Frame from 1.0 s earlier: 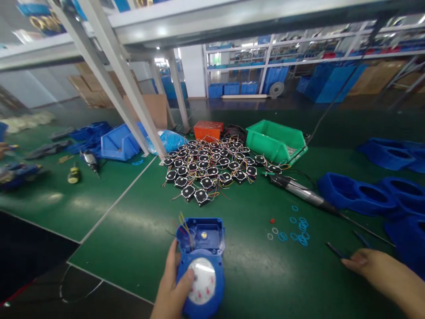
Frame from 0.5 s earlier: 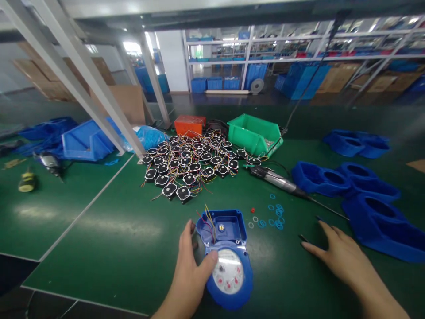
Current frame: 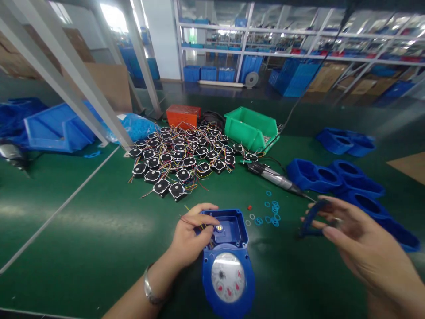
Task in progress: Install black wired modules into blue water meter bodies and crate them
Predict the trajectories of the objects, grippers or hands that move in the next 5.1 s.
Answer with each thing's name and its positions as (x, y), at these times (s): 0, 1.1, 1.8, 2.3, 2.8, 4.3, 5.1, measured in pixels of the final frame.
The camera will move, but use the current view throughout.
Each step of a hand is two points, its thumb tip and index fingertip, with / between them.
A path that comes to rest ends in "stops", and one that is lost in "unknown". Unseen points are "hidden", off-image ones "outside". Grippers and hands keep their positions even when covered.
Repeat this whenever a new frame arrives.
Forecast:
blue water meter body: (226, 260) (223, 255) (225, 254) (224, 250) (224, 250) (220, 265) (226, 260)
blue-handled pliers: hidden (200, 199) (304, 207) (317, 216) stops
black wired module: (230, 160) (230, 160) (230, 160) (230, 160) (232, 161) (225, 227) (226, 231)
left hand: (213, 225)/(219, 224) (206, 225)/(213, 219) (204, 227)/(211, 221) (204, 229)/(210, 222) (196, 234)/(206, 227) (194, 259)/(201, 252) (184, 210)/(186, 203)

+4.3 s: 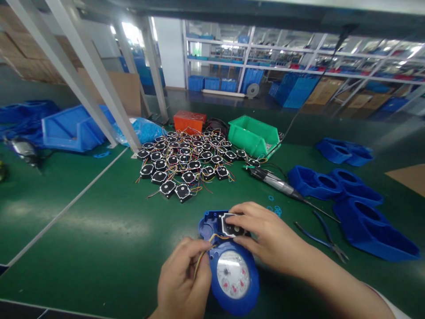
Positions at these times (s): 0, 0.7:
left hand: (204, 255)/(211, 248) (196, 207)/(197, 202)
right hand: (235, 235)/(225, 224) (254, 194)/(248, 193)

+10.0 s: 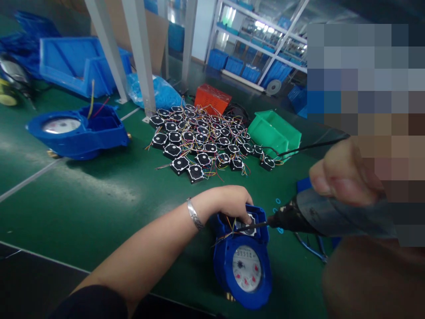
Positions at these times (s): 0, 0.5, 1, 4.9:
blue water meter body: (244, 255) (243, 255) (242, 255) outside
blue water meter body: (80, 133) (80, 133) (80, 133) (245, 258)
electric screwdriver: hidden hidden (406, 102) (302, 187)

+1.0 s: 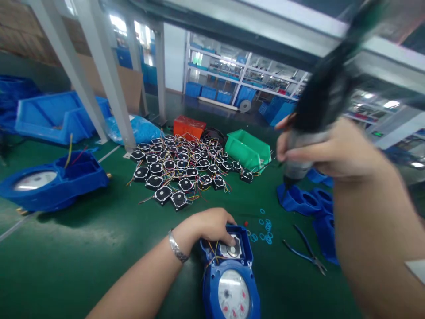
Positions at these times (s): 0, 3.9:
blue water meter body: (230, 276) (391, 246)
blue water meter body: (54, 183) (237, 279)
electric screwdriver: (312, 124) (269, 196)
left hand: (235, 247)/(239, 234) (226, 235)/(227, 240)

